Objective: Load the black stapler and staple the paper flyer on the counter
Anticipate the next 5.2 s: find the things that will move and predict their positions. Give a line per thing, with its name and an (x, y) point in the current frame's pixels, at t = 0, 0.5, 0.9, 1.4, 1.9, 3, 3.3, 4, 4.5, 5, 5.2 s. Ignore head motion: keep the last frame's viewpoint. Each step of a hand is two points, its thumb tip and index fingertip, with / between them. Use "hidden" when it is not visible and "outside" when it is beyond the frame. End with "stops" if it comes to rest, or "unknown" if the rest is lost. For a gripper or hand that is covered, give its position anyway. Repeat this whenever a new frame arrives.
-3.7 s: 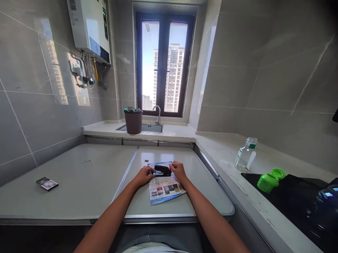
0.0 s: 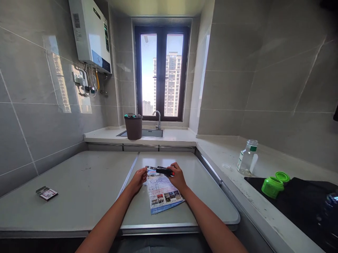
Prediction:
black stapler: (164, 171) (163, 174) (163, 176) (163, 178) (163, 180) (163, 185) stops
left hand: (149, 167)/(145, 173) (148, 167)/(144, 174) (146, 165)/(147, 172) (147, 166)/(149, 171) (150, 174)/(154, 173) (151, 184)/(160, 180) (152, 183)/(161, 179) (144, 171)/(144, 172) (144, 173)/(146, 174) (143, 176)/(147, 170) (144, 176)/(147, 168)

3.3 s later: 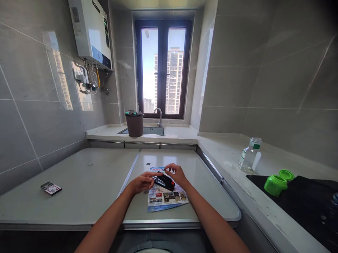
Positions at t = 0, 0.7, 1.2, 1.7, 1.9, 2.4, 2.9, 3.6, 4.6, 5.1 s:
small strip of staples: (148, 164) (148, 164) (148, 164) (148, 164) (148, 164) (148, 169) (147, 174) (152, 176) hidden hidden
left hand: (153, 180)/(162, 176) (145, 168)/(145, 169) (145, 170)/(147, 171) (144, 173)/(148, 167) (145, 173)/(148, 165) (146, 168)/(148, 169) (147, 173)/(148, 173) (151, 178)/(152, 179) (152, 183)/(153, 182) (154, 182)/(155, 182)
right hand: (165, 171)/(164, 170) (183, 170)/(179, 168) (181, 165)/(178, 167) (169, 177)/(165, 178) (170, 177)/(166, 179) (169, 178)/(166, 179) (166, 172)/(164, 172) (162, 188)/(156, 174) (163, 184)/(158, 175) (163, 181)/(159, 173)

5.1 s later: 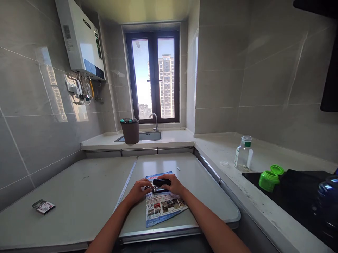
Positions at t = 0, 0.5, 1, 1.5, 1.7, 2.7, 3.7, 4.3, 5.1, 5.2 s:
black stapler: (161, 184) (164, 180) (160, 188) (157, 193) (157, 192) (177, 169) (174, 173) (173, 174) (170, 177) (170, 177)
printed paper flyer: (163, 200) (163, 200) (163, 200) (163, 200) (163, 200) (159, 197) (155, 194) (154, 195) (156, 199) (156, 199)
left hand: (152, 189)/(153, 189) (150, 184)/(151, 184) (153, 197)/(152, 186) (154, 202)/(152, 190) (153, 200)/(153, 189) (147, 187)/(149, 182) (145, 181)/(146, 176) (147, 181)/(146, 176) (148, 185)/(148, 180) (149, 185)/(148, 180)
right hand: (161, 188)/(157, 180) (164, 183)/(162, 175) (160, 192)/(157, 184) (158, 197)/(154, 189) (158, 196)/(155, 189) (180, 172)/(175, 166) (179, 176)/(174, 170) (177, 176)/(172, 171) (173, 176)/(165, 172) (174, 176)/(165, 173)

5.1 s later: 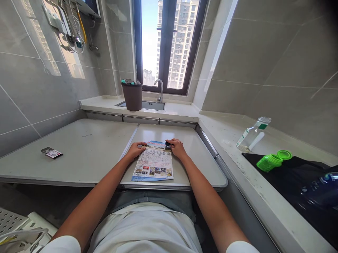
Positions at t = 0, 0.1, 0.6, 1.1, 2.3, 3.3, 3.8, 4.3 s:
black stapler: (168, 145) (168, 146) (167, 147) (168, 146) (157, 149) (180, 150) stops
printed paper flyer: (154, 161) (154, 161) (154, 161) (155, 161) (151, 165) (177, 162) stops
left hand: (148, 149)/(148, 145) (148, 150)/(148, 145) (148, 149)/(148, 145) (146, 150)/(148, 147) (142, 148)/(145, 148) stops
right hand: (172, 145)/(164, 141) (172, 145)/(164, 141) (172, 148)/(163, 144) (172, 148)/(163, 142) (158, 154)/(159, 149) (196, 137)/(195, 144) (192, 145)/(192, 150) (192, 145)/(192, 150)

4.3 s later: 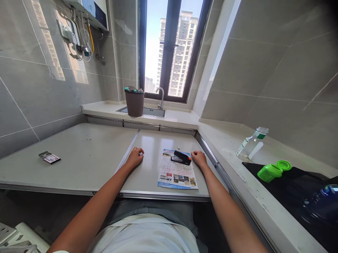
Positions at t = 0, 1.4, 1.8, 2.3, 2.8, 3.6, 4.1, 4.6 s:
right hand: (192, 153)/(193, 158) (192, 153)/(192, 158) (192, 153)/(192, 158) (192, 153)/(192, 158) (187, 155)/(184, 153) (184, 156)/(179, 151) (183, 156)/(183, 146) (177, 154)/(176, 147)

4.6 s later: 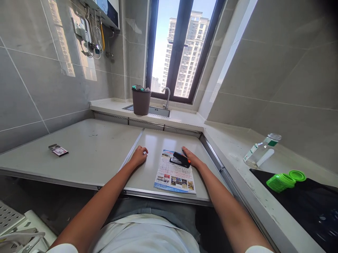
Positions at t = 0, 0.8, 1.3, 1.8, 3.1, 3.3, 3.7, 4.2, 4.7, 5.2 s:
black stapler: (180, 160) (150, 152) (151, 151) (155, 155) (152, 156) stops
printed paper flyer: (175, 172) (141, 163) (143, 164) (150, 170) (144, 169) stops
left hand: (144, 154)/(148, 154) (121, 150)/(126, 148) stops
right hand: (181, 155)/(180, 148) (151, 153)/(146, 145) (149, 147)/(144, 145) (151, 149)/(147, 148) (189, 156)/(184, 157) (189, 156)/(185, 157) (189, 156)/(184, 157) (189, 156)/(184, 157) (178, 152)/(175, 152) (149, 159)/(150, 155)

